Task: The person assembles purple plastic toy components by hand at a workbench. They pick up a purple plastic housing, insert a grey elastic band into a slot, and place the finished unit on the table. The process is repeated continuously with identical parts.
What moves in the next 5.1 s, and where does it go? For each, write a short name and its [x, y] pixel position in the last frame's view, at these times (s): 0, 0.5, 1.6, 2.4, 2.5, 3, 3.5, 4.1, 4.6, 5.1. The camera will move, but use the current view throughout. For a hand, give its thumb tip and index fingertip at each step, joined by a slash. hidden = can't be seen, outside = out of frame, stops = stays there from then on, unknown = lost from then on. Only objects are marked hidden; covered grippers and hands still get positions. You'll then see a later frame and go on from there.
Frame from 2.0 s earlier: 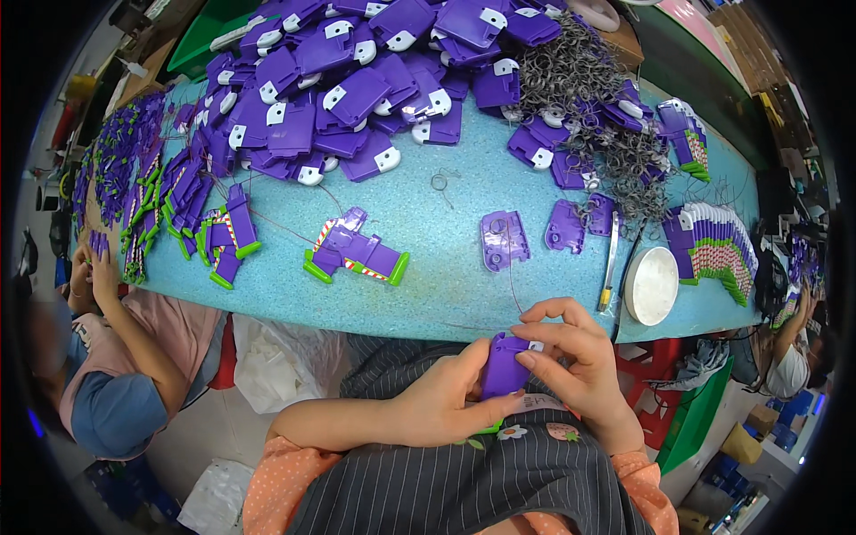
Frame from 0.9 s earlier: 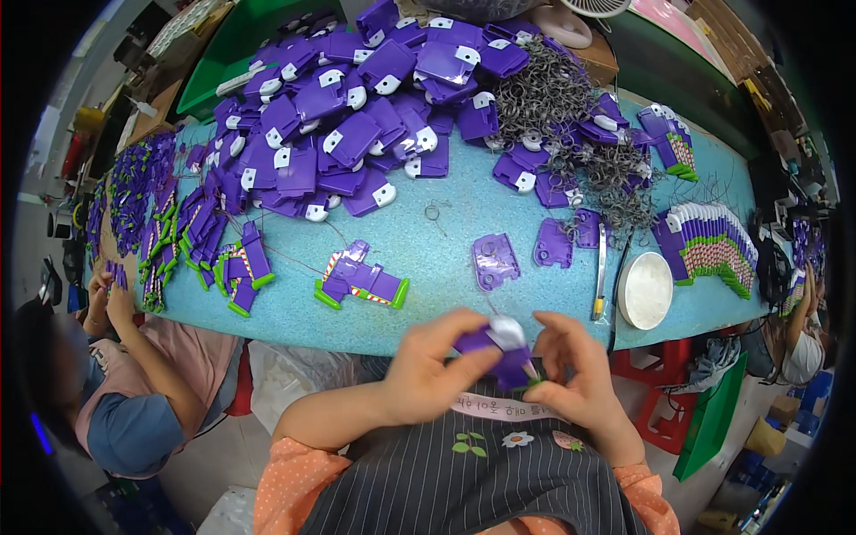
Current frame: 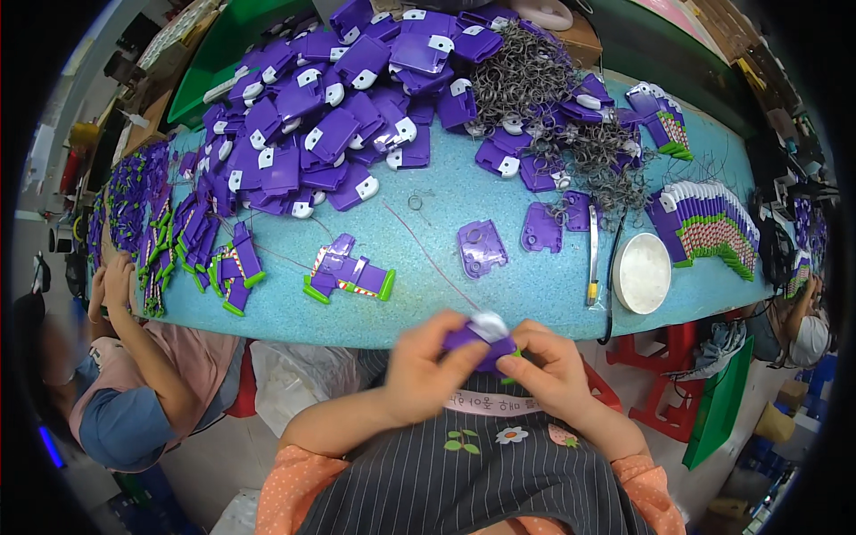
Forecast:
assembled purple toy wing: [484, 345] [504, 336] hidden hidden hidden hidden hidden hidden hidden hidden
purple housing base plate: hidden hidden [497, 365] [285, 283] [282, 280] [330, 292] [445, 317] [440, 322] [448, 325] [455, 327]
purple housing cover with white corner: hidden hidden [514, 382] [418, 289] [414, 290] [424, 287] stops
purple wing with green tip and stripes: [365, 278] [365, 278] [365, 278] [365, 278] [365, 278] [392, 293] [433, 349] [444, 373] [443, 369] [450, 372]
left hand: [481, 343]/[475, 329] [497, 355]/[493, 310] [484, 377]/[513, 367] [303, 296]/[304, 278] [289, 289]/[294, 276] [326, 298]/[344, 278] [432, 332]/[443, 316] [436, 341]/[456, 312] [446, 342]/[467, 318] [452, 349]/[474, 321]
right hand: [501, 364]/[499, 353] [505, 343]/[504, 321] [549, 405]/[518, 314] [421, 320]/[420, 257] [409, 319]/[405, 259] [422, 311]/[421, 323] [517, 238]/[496, 222] [486, 324]/[481, 298] [502, 324]/[489, 301] [500, 326]/[495, 307]

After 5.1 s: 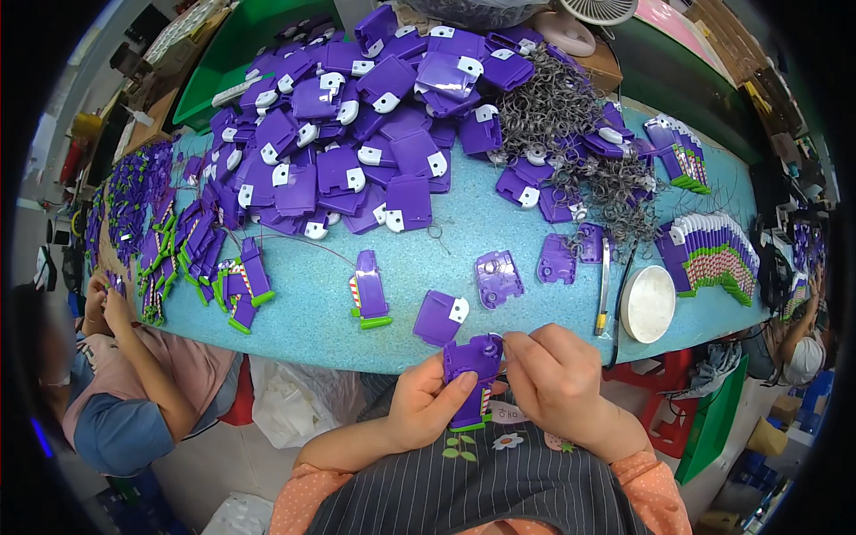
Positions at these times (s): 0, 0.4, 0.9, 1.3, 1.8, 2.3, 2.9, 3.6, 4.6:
purple housing base plate: [472, 358] [478, 367] [481, 370] [461, 361] [454, 349] [430, 348] [494, 359] [523, 369] [476, 377]
purple housing cover with white corner: [440, 317] [440, 317] [440, 317] [440, 317] [440, 317] [440, 317] [440, 317] [440, 317] [501, 384]
purple wing with green tip and stripes: [468, 404] [464, 409] [460, 416] [455, 421] [471, 398] [458, 385] [518, 401] [514, 409] [474, 432]
small grey wire spring: hidden hidden hidden hidden hidden hidden [649, 327] [539, 366] hidden
left hand: [468, 379]/[489, 351] [477, 383]/[482, 353] [475, 389]/[484, 360] [459, 384]/[481, 358] [459, 375]/[468, 339] [432, 365]/[441, 336] [492, 380]/[505, 350] [513, 391]/[531, 359] [483, 414]/[495, 365]
right hand: [516, 358]/[513, 341] [513, 359]/[517, 344] [496, 357]/[501, 345] [547, 272]/[548, 260] [475, 359]/[474, 353] [496, 275]/[511, 268] [659, 338]/[662, 341] [556, 367]/[560, 356] [514, 382]/[506, 359]

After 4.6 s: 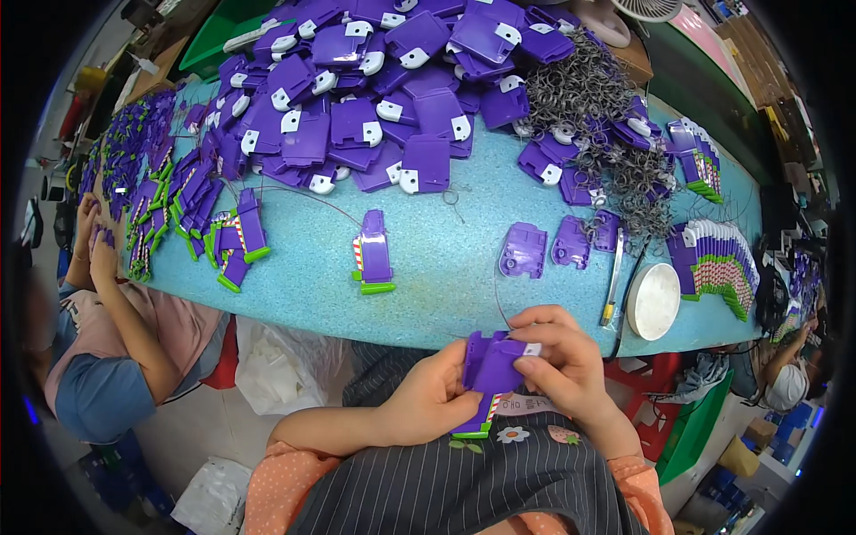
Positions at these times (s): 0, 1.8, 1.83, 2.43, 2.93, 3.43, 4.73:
purple housing base plate: [479, 356] [452, 309] [472, 323] [713, 169] hidden hidden hidden
purple housing cover with white corner: [506, 365] [463, 311] [482, 326] [718, 174] hidden hidden hidden
purple wing with green tip and stripes: [476, 415] [497, 346] [504, 355] [711, 218] hidden hidden hidden
purple housing base plate: [425, 165] [425, 165] [425, 165] [425, 166] [478, 278] [484, 328] [419, 287]
purple housing cover with white corner: [425, 165] [425, 165] [425, 165] [424, 166] [476, 279] [485, 330] [510, 292]
purple wing with green tip and stripes: [373, 251] [373, 251] [373, 251] [373, 251] [373, 251] [373, 251] [512, 355]
left hand: [482, 395]/[499, 345] [482, 337]/[483, 318] [482, 334]/[483, 315] [401, 219]/[422, 159] [458, 293]/[479, 278] [458, 354]/[469, 304] [408, 305]/[424, 281]
right hand: [519, 364]/[513, 339] [502, 368]/[502, 358] [503, 365]/[502, 355] [721, 198]/[723, 190] [660, 156]/[679, 133] [472, 364]/[510, 295] [550, 390]/[540, 363]

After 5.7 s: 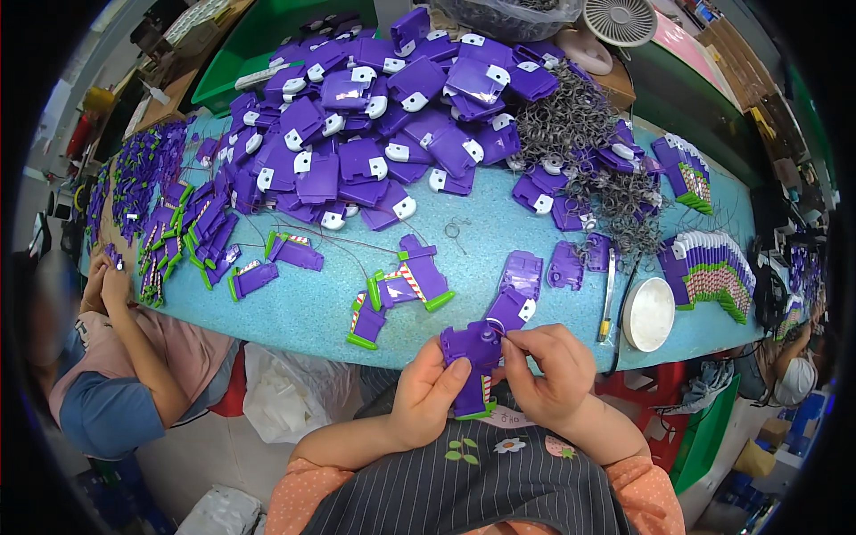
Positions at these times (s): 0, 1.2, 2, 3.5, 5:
purple housing base plate: [471, 345] [488, 385] [453, 346] [463, 360] [544, 399]
purple wing with green tip and stripes: [472, 392] hidden [465, 389] [469, 402] [517, 436]
small grey wire spring: hidden hidden hidden [556, 277] [560, 396]
left hand: [460, 363]/[477, 337] [479, 396]/[486, 378] [459, 369]/[466, 344] [457, 383]/[473, 351] [525, 420]/[548, 394]
right hand: [507, 342]/[515, 336] [491, 288]/[499, 294] [476, 357]/[467, 328] [564, 287]/[578, 285] [580, 378]/[569, 382]

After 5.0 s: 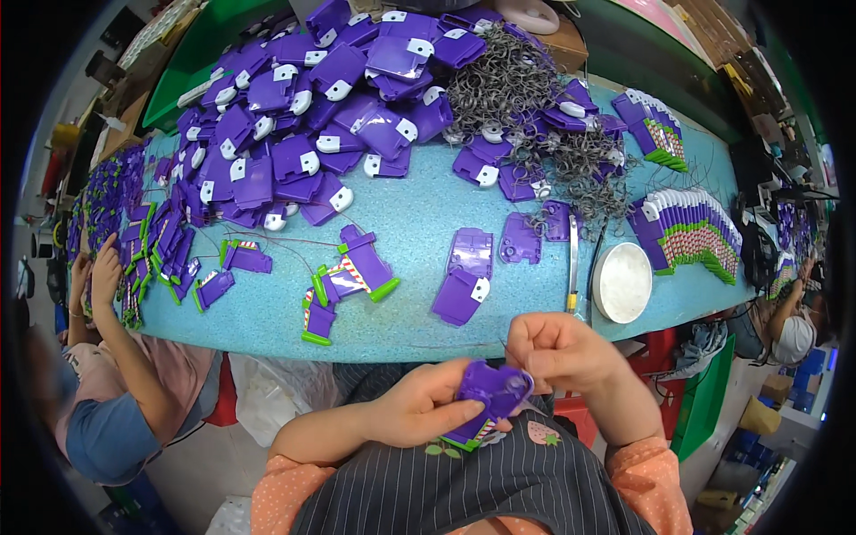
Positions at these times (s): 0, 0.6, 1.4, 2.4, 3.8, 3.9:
purple housing base plate: [495, 388] [458, 350] [437, 343] [445, 356] stops
purple housing cover with white corner: [460, 297] [460, 297] [460, 297] [502, 350] [486, 365] [477, 367]
purple wing with green tip and stripes: [469, 428] [463, 409] [455, 384] [447, 410] [450, 414] [452, 418]
small grey wire spring: [515, 383] [487, 357] [454, 326] [459, 339] [467, 340] [467, 340]
left hand: [482, 409]/[507, 380] [455, 368]/[451, 331] [444, 369]/[443, 329] [446, 389]/[453, 342] [453, 391]/[460, 345] [455, 394]/[463, 346]
right hand: [535, 362]/[525, 367] [479, 353]/[468, 324] [462, 346]/[450, 327] [514, 352]/[520, 332] [506, 367]/[496, 337] [494, 367]/[483, 337]

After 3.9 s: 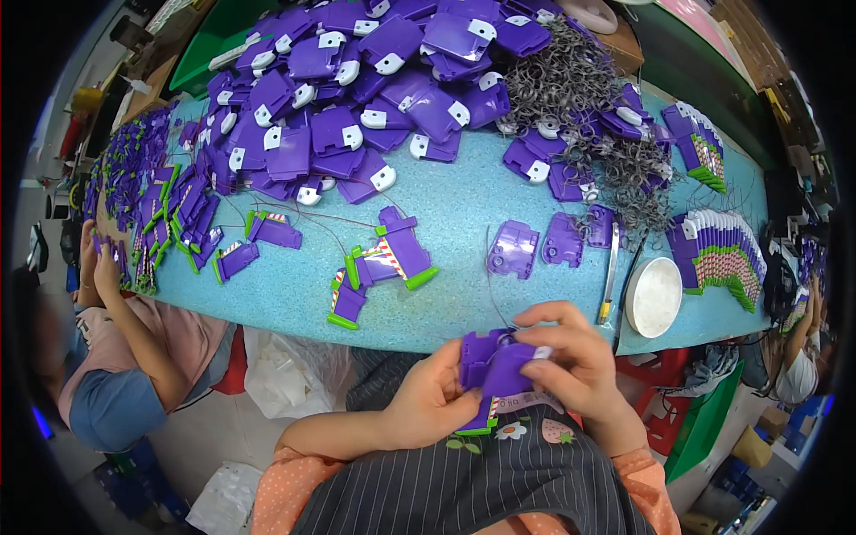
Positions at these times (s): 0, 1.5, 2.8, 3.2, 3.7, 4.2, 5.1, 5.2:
purple housing base plate: [481, 354] [469, 312] [507, 386] [656, 326] [681, 230] [686, 233] [710, 234] [710, 234]
purple housing cover with white corner: [514, 369] [478, 314] [499, 383] [661, 324] [682, 230] [687, 233] [710, 234] [710, 234]
purple wing with green tip and stripes: [477, 416] [511, 348] [522, 390] [646, 338] [689, 262] [692, 264] [719, 266] [719, 266]
purple housing with white corner: [572, 183] [572, 183] [572, 183] [572, 183] [580, 178] [565, 205] [579, 283] [572, 306]
left hand: [483, 392]/[498, 344] [479, 336]/[486, 308] [498, 391]/[498, 372] [507, 334]/[510, 283] [551, 202]/[557, 180] [536, 204]/[531, 191] [527, 300]/[538, 287] [520, 318]/[534, 302]
right hand: [529, 370]/[522, 339] [513, 376]/[524, 351] [499, 398]/[511, 385] [662, 340]/[675, 330] [689, 245]/[703, 245] [691, 249]/[707, 248] [557, 341]/[630, 248] [528, 346]/[595, 264]

